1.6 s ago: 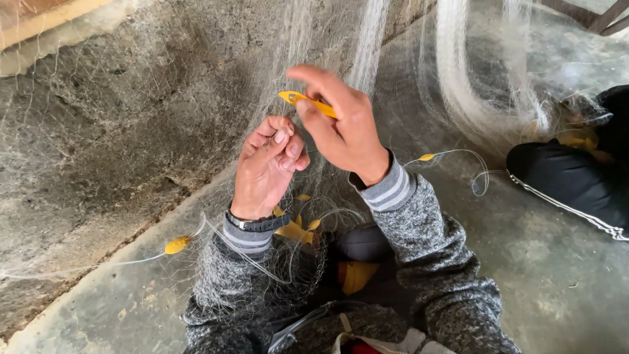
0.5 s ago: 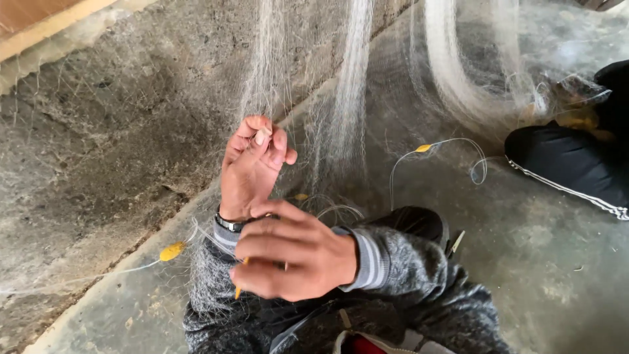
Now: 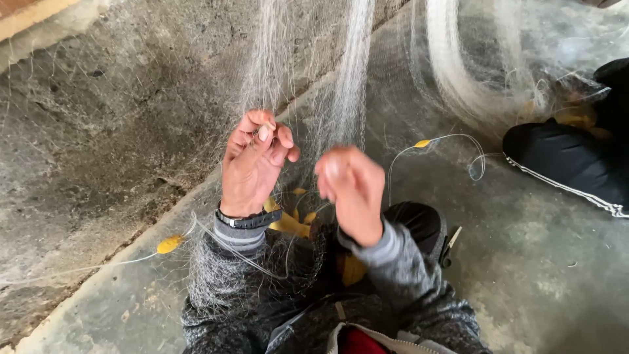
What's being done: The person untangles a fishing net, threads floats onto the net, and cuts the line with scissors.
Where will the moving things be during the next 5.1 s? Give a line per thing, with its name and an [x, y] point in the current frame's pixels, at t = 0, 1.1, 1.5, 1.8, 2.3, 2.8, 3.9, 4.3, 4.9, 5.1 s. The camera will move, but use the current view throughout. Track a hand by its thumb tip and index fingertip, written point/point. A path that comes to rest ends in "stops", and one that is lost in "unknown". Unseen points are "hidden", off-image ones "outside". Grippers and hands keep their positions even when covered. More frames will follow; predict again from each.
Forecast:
yellow netting needle: hidden [349, 153] [351, 142] [327, 174] [325, 239] [314, 262] [324, 255] [325, 261] [324, 258] [352, 179]
translucent fishing net: [263, 103] [252, 104] [247, 101] [245, 95] [245, 95] [252, 99] [252, 94] stops
left hand: [266, 129]/[271, 123] [257, 125]/[265, 122] [253, 119]/[255, 115] [250, 112]/[253, 109] [250, 109]/[253, 110] [259, 115]/[263, 118] [262, 122]/[259, 108] [244, 116]/[256, 105] [255, 114]/[261, 111] [256, 115]/[258, 112]
right hand: [332, 167]/[317, 177] [356, 166]/[344, 157] [327, 140]/[335, 125] [308, 174]/[291, 166] [310, 230]/[285, 231] [304, 253]/[289, 255] [316, 250]/[317, 256] [317, 251]/[315, 262] [308, 256]/[297, 247] [350, 180]/[324, 162]

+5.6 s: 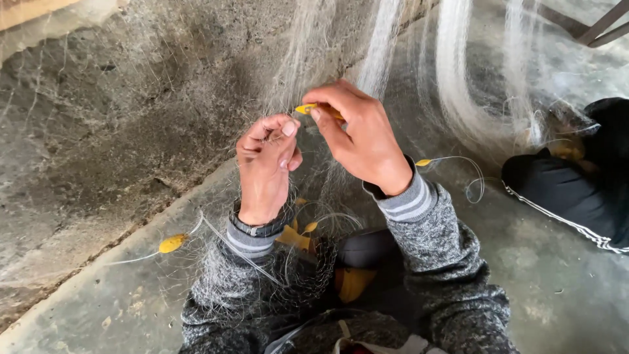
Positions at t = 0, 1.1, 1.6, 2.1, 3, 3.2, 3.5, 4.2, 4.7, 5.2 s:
yellow netting needle: [316, 110] [312, 110] [305, 112] [370, 112] [312, 109] [306, 114] [305, 115] [312, 119] [314, 144] [433, 138]
left hand: [292, 126]/[296, 121] [291, 133]/[298, 128] [293, 135]/[298, 128] [291, 133]/[297, 130] [289, 137]/[294, 137] [287, 138]/[293, 137] [288, 139]/[293, 137] [294, 141]/[298, 136] [293, 132]/[298, 129] [284, 136]/[287, 130]
right hand: [317, 108]/[302, 100] [307, 108]/[296, 82] [301, 110]/[289, 108] [369, 93]/[365, 95] [326, 103]/[323, 112] [313, 108]/[313, 113] [314, 106]/[311, 111] [303, 116]/[302, 102] [328, 141]/[319, 141] [436, 141]/[433, 141]

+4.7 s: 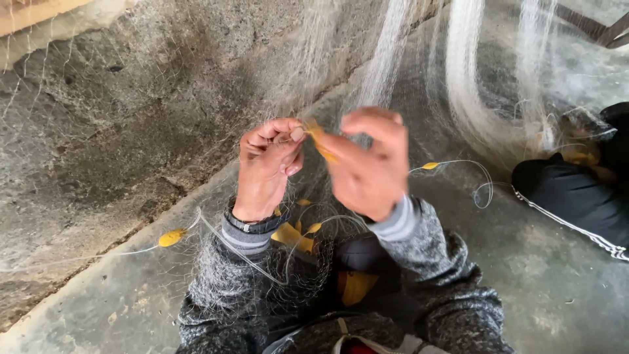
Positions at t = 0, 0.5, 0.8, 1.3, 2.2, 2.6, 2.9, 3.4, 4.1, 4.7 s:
yellow netting needle: [321, 145] [440, 142] [427, 189] [462, 84] [340, 131] [337, 152] [325, 179] [353, 143] [327, 186] [356, 174]
translucent fishing net: [293, 110] [290, 111] [288, 109] [289, 108] [284, 116] [281, 117] [290, 125] [292, 124] [296, 128] [295, 122]
left hand: [300, 132]/[305, 129] [291, 136]/[295, 129] [292, 134]/[296, 130] [289, 130]/[291, 133] [292, 139]/[292, 131] [295, 137]/[296, 128] [301, 148]/[304, 140] [302, 148]/[304, 138] [308, 154]/[308, 144] [303, 148]/[304, 141]
right hand: [336, 142]/[327, 142] [443, 145]/[440, 145] [405, 202]/[403, 192] [452, 64]/[440, 77] [324, 133]/[313, 133] [324, 151]/[307, 154] [325, 174]/[301, 172] [351, 141]/[330, 134] [334, 171]/[312, 169] [341, 171]/[323, 164]

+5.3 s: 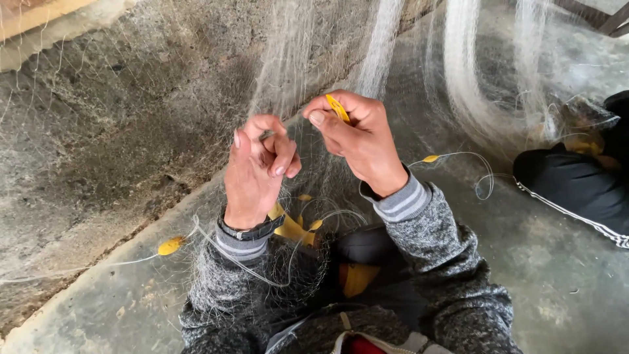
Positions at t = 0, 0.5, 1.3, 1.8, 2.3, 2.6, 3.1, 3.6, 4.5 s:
yellow netting needle: [338, 109] [330, 122] [320, 132] [309, 138] [320, 114] [316, 111] [312, 115] [296, 112] [303, 118]
left hand: [237, 132]/[283, 130] [274, 138]/[284, 120] [274, 140]/[278, 124] [275, 130]/[280, 123] [273, 134]/[278, 131] [276, 138]/[283, 136] [276, 139]/[283, 138] [272, 135]/[278, 139] [279, 141]/[285, 138]
right hand: [313, 115]/[307, 114] [300, 125]/[298, 122] [304, 129]/[297, 126] [298, 134]/[288, 131] [317, 110]/[293, 107] [308, 110]/[301, 101] [300, 114]/[293, 103] [299, 114]/[281, 90] [303, 116]/[285, 91]

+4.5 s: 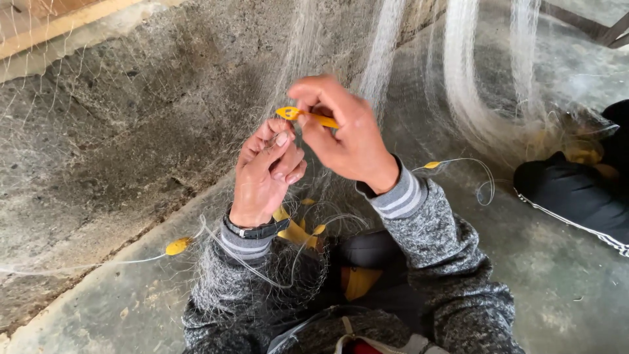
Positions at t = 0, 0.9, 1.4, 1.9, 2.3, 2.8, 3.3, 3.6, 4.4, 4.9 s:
yellow netting needle: [308, 117] [340, 164] [355, 177] [319, 212] [335, 154] [333, 169] [412, 206] [344, 210] [325, 264] [354, 241]
translucent fishing net: [280, 102] [290, 113] [286, 114] [289, 116] [293, 119] [289, 119] [278, 111] [282, 112] [283, 102] [283, 101]
left hand: [285, 139]/[291, 136] [288, 141]/[293, 137] [287, 142]/[290, 138] [293, 142]/[298, 140] [295, 146]/[301, 143] [292, 145]/[296, 141] [280, 137]/[282, 135] [285, 135]/[287, 132] [284, 123]/[288, 132] [277, 120]/[287, 126]
right hand: [307, 115]/[291, 92] [350, 166]/[332, 163] [359, 178]/[351, 166] [332, 214]/[320, 206] [335, 148]/[325, 139] [337, 161]/[325, 163] [401, 216]/[403, 212] [325, 212]/[318, 200] [328, 256]/[311, 253] [348, 242]/[334, 240]

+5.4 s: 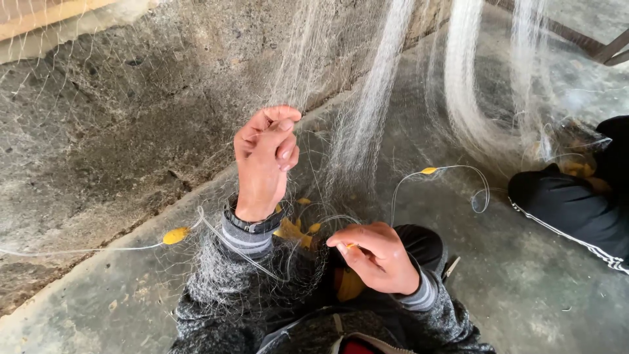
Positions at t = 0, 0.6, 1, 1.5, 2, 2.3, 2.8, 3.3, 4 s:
yellow netting needle: [351, 246] [348, 247] [376, 206] [360, 239] [356, 129] [345, 187] [355, 191] [355, 194] [264, 336]
translucent fishing net: [290, 98] [291, 100] [287, 100] [280, 94] [282, 95] [276, 90] [270, 89] [275, 93] [284, 99]
left hand: [288, 124]/[295, 119] [291, 122]/[296, 123] [295, 116]/[296, 114] [281, 106]/[287, 103] [285, 114]/[288, 109] [278, 115]/[280, 100] [264, 116]/[267, 97] [269, 120]/[274, 106] [289, 129]/[288, 116]
right hand: [342, 246]/[329, 242] [342, 248]/[328, 243] [380, 209]/[366, 204] [362, 240]/[354, 240] [363, 139]/[349, 140] [352, 192]/[343, 189] [361, 196]/[352, 194] [360, 200]/[351, 200] [298, 318]/[264, 316]

